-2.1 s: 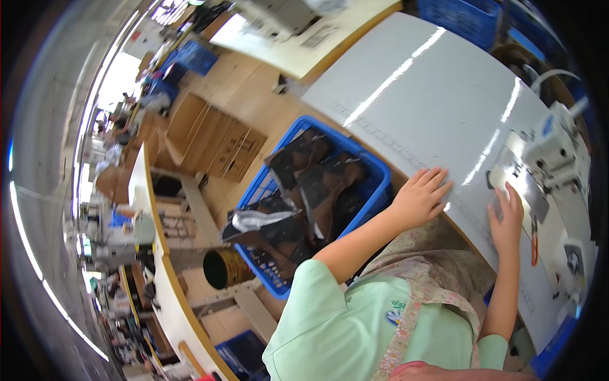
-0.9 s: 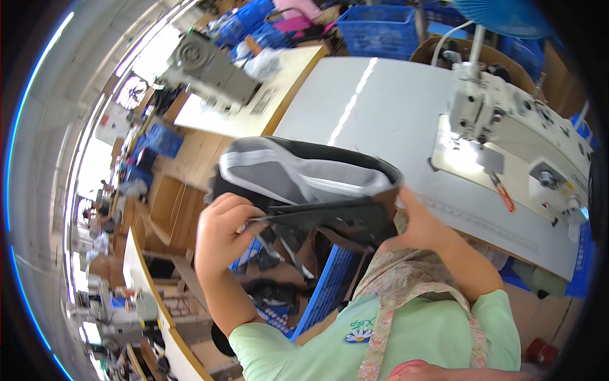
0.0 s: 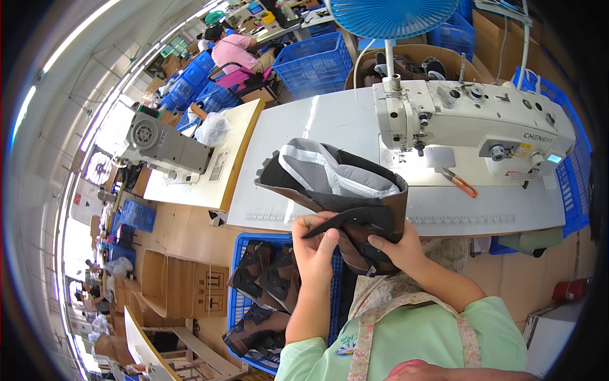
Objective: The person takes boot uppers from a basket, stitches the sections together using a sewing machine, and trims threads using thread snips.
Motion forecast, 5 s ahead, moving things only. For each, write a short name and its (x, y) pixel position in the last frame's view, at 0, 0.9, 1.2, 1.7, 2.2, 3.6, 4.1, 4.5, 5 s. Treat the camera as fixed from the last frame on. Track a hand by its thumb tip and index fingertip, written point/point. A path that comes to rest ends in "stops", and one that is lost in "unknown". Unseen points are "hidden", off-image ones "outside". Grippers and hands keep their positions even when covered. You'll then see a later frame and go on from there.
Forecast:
brown and black boot upper: (341, 200) (341, 244) (363, 235) (376, 209) (378, 217) (388, 214) stops
left hand: (336, 231)/(321, 223) (306, 267)/(294, 230) (332, 241)/(334, 216) (357, 179)/(356, 178) (392, 210)/(381, 173) (405, 206)/(392, 183) (406, 200)/(391, 180) stops
right hand: (371, 240)/(377, 216) (384, 242)/(361, 233) (397, 229)/(379, 208) (412, 197)/(401, 184) (413, 204)/(408, 199) (425, 194)/(416, 181) (427, 190)/(412, 173) (427, 187)/(420, 176) (428, 187)/(420, 176)

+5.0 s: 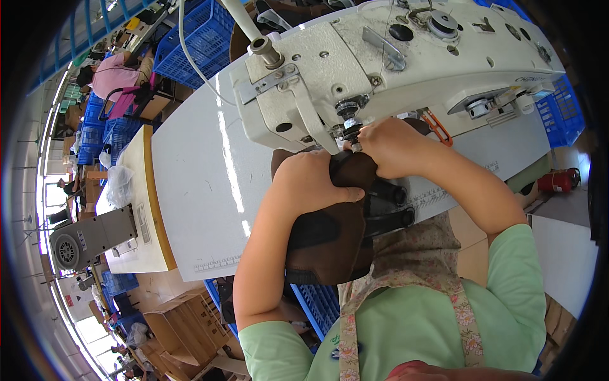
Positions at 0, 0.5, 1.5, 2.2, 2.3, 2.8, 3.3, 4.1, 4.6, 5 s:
brown and black boot upper: (335, 219) (336, 219) (335, 219) (336, 221) (336, 222) (340, 220) (336, 217) (334, 212) (333, 210) (331, 206)
left hand: (357, 198)/(325, 169) (357, 198)/(324, 167) (356, 198)/(325, 169) (358, 199)/(332, 165) (358, 200)/(333, 166) (349, 210)/(314, 163) (352, 200)/(316, 157) (348, 195)/(313, 166) (349, 194)/(314, 154) (345, 190)/(312, 153)
right hand: (379, 161)/(363, 149) (379, 162)/(363, 150) (378, 161)/(361, 149) (373, 166)/(346, 159) (373, 166)/(346, 160) (376, 165)/(341, 159) (378, 155)/(367, 152) (371, 150)/(365, 145) (371, 147)/(365, 142) (373, 145)/(362, 140)

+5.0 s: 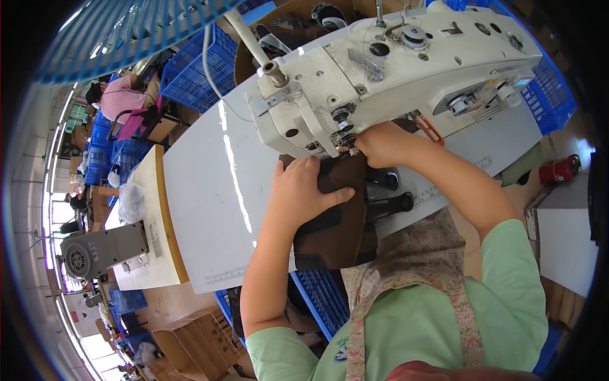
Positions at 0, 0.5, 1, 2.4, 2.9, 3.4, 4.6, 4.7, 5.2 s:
brown and black boot upper: (338, 211) (340, 242) (324, 282) (349, 299) (348, 298) (266, 311) (303, 16) stops
orange thread snips: (428, 130) (428, 130) (428, 130) (360, 247) (359, 251) (393, 159) (404, 144) stops
left hand: (349, 195)/(318, 165) (339, 244)/(303, 207) (291, 286)/(283, 266) (320, 311)/(306, 289) (322, 316)/(305, 290) (235, 323)/(226, 307) (285, 155)/(284, 157) (294, 157)/(292, 158) (325, 152)/(318, 149)
right hand: (372, 154)/(362, 151) (367, 212)/(344, 202) (390, 194)/(374, 174) (369, 252)/(365, 234) (368, 254)/(368, 239) (391, 167)/(392, 151) (401, 155)/(403, 137) (401, 154)/(403, 136) (400, 160)/(401, 147)

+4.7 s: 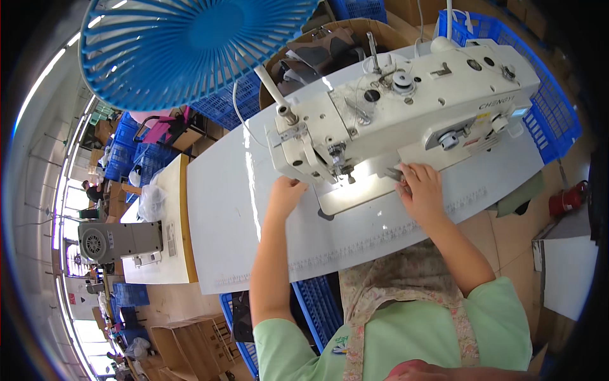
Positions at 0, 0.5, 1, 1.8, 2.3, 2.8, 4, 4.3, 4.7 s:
brown and black boot upper: hidden hidden hidden hidden hidden hidden (289, 369) (288, 377) (263, 352)
orange thread snips: (402, 178) (402, 181) (414, 182) stops
left hand: (305, 183)/(303, 184) (332, 180)/(327, 177) (327, 182)/(324, 181) (327, 172)/(330, 178) (339, 199)/(335, 199) (326, 169)/(323, 160) outside outside outside/(218, 378)
right hand: (401, 186)/(402, 169) (399, 191)/(400, 179) (386, 200)/(385, 185) (302, 207)/(312, 172) (352, 201)/(339, 190) (350, 199)/(344, 188) (353, 246)/(342, 240) (352, 248)/(340, 243) (336, 269)/(313, 247)

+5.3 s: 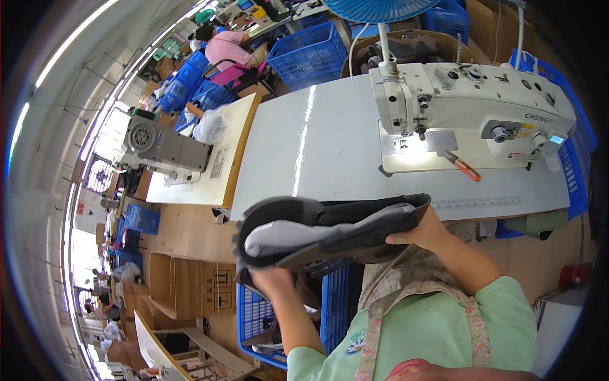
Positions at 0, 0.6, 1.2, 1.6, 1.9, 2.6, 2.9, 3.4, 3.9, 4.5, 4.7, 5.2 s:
brown and black boot upper: (328, 233) (353, 232) (378, 232) (377, 237) (383, 240) (422, 201) (422, 206) (421, 209) (413, 208) (421, 215) (420, 216) (418, 226)
left hand: (240, 258)/(244, 244) (348, 228)/(319, 246) (360, 224)/(329, 239) (366, 228)/(333, 245) (377, 223)/(342, 247) (393, 167)/(388, 155) (382, 187)/(406, 158) (387, 197)/(410, 165) (380, 193)/(398, 164) (380, 197)/(396, 180) (377, 196)/(394, 180) (377, 195)/(393, 184)
right hand: (385, 245)/(383, 209) (433, 225)/(387, 202) (425, 167)/(364, 185) (447, 198)/(407, 208) (451, 276)/(434, 209) (444, 193)/(439, 173) (449, 189)/(442, 177) (444, 191)/(442, 176) (433, 187)/(435, 176) (435, 184)/(436, 175) (437, 181)/(450, 165) (411, 172)/(421, 164)

